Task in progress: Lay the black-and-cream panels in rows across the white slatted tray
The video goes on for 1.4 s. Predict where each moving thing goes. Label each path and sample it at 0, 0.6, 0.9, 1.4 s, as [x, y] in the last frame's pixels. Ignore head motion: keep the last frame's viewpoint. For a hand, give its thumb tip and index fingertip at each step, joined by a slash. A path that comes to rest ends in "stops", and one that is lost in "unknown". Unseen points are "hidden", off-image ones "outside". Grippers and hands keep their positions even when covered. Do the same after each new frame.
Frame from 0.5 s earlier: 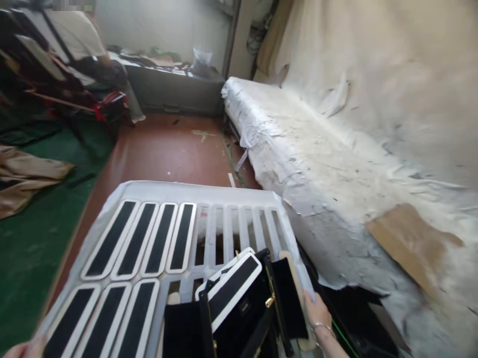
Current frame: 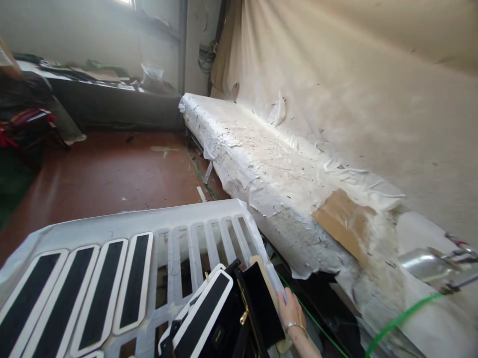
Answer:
white slatted tray: [149, 318] [166, 355] [175, 356] outside
black-and-cream panel: [205, 313] [195, 330] [194, 337] [196, 333]
black-and-cream panel: [263, 301] [245, 321] [245, 334] [253, 329]
right hand: [281, 293]/[281, 298] [267, 308]/[272, 313] [275, 317]/[278, 320] [285, 349]/[290, 338]

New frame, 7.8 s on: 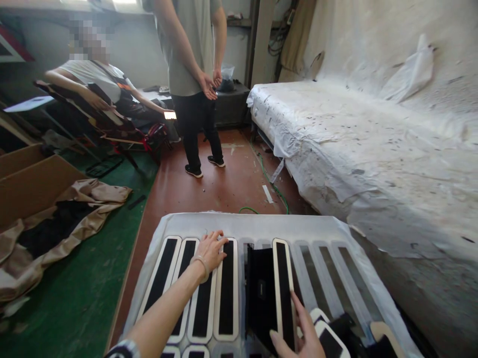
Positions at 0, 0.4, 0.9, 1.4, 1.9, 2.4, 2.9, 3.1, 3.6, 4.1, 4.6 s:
black-and-cream panel: hidden [272, 283] [250, 274] [248, 276] [250, 283] [250, 287] stops
black-and-cream panel: [331, 343] [331, 343] [331, 343] [331, 343] [331, 343] [331, 343] outside outside [371, 337] [314, 297] [320, 310]
left hand: [224, 255]/[229, 244] [232, 279]/[239, 269] [230, 278]/[237, 265] [234, 281]/[240, 265] [236, 288]/[243, 266] [245, 290]/[252, 270] [249, 295]/[255, 275] [251, 298]/[257, 278] [253, 306]/[254, 278] [250, 303]/[252, 274] [244, 302]/[247, 273]

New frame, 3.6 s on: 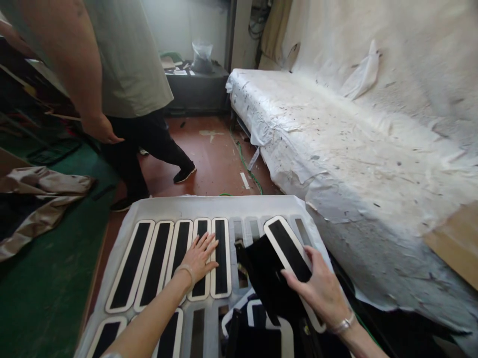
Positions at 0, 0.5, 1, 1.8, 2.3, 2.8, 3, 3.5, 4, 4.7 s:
black-and-cream panel: [293, 264] [261, 247] [264, 255] [238, 243] [235, 245] [240, 250] [242, 251] stops
black-and-cream panel: [261, 341] [261, 341] [261, 341] [261, 341] [261, 341] [261, 341] [261, 341] [261, 341] outside outside
left hand: [217, 264]/[220, 243] [215, 262]/[219, 240] [210, 262]/[214, 240] [208, 260]/[212, 238] [212, 258]/[216, 238] [235, 261]/[238, 239] [237, 261]/[240, 240] [241, 264]/[243, 242] [243, 264]/[244, 241] [244, 270]/[245, 247]
right hand: [288, 271]/[301, 249] [255, 244]/[275, 236] [254, 247]/[277, 243] [232, 241]/[245, 229] [230, 240]/[243, 231] [249, 250]/[250, 247] [256, 277]/[260, 277] [256, 269]/[256, 272] [257, 271]/[256, 270] outside/[235, 353]

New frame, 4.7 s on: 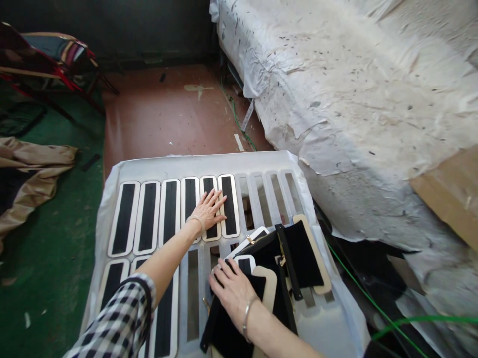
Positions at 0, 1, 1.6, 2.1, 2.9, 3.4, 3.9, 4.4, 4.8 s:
black-and-cream panel: [243, 313] [242, 313] [274, 257] [266, 209] [249, 201] stops
left hand: [224, 216]/[226, 197] [228, 217]/[228, 198] [221, 212]/[221, 193] [220, 211]/[219, 193] [222, 208]/[221, 189] [227, 206]/[227, 187] [240, 204]/[241, 184] [255, 207]/[256, 188] unknown
right hand: [219, 291]/[210, 278] [257, 324]/[252, 311] [264, 274]/[252, 259] [256, 214]/[251, 217] [244, 200]/[232, 203] [253, 190]/[252, 189] [249, 191]/[253, 196] [257, 191]/[263, 196] [278, 226]/[278, 221]

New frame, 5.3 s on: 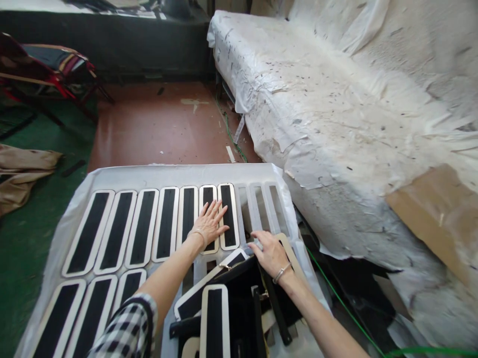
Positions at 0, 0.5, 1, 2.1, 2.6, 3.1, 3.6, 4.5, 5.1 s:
black-and-cream panel: [288, 271] [289, 277] [295, 268] hidden hidden [277, 198] [259, 199] [246, 198] [249, 202]
left hand: [228, 227]/[226, 207] [228, 226]/[230, 209] [238, 224]/[239, 207] [236, 221]/[237, 205] [228, 221]/[230, 204] [230, 220]/[228, 203] [231, 212]/[232, 193] [235, 199]/[237, 182] [242, 200]/[244, 186]
right hand: [252, 243]/[250, 238] [284, 304]/[286, 289] [308, 280]/[314, 270] unknown

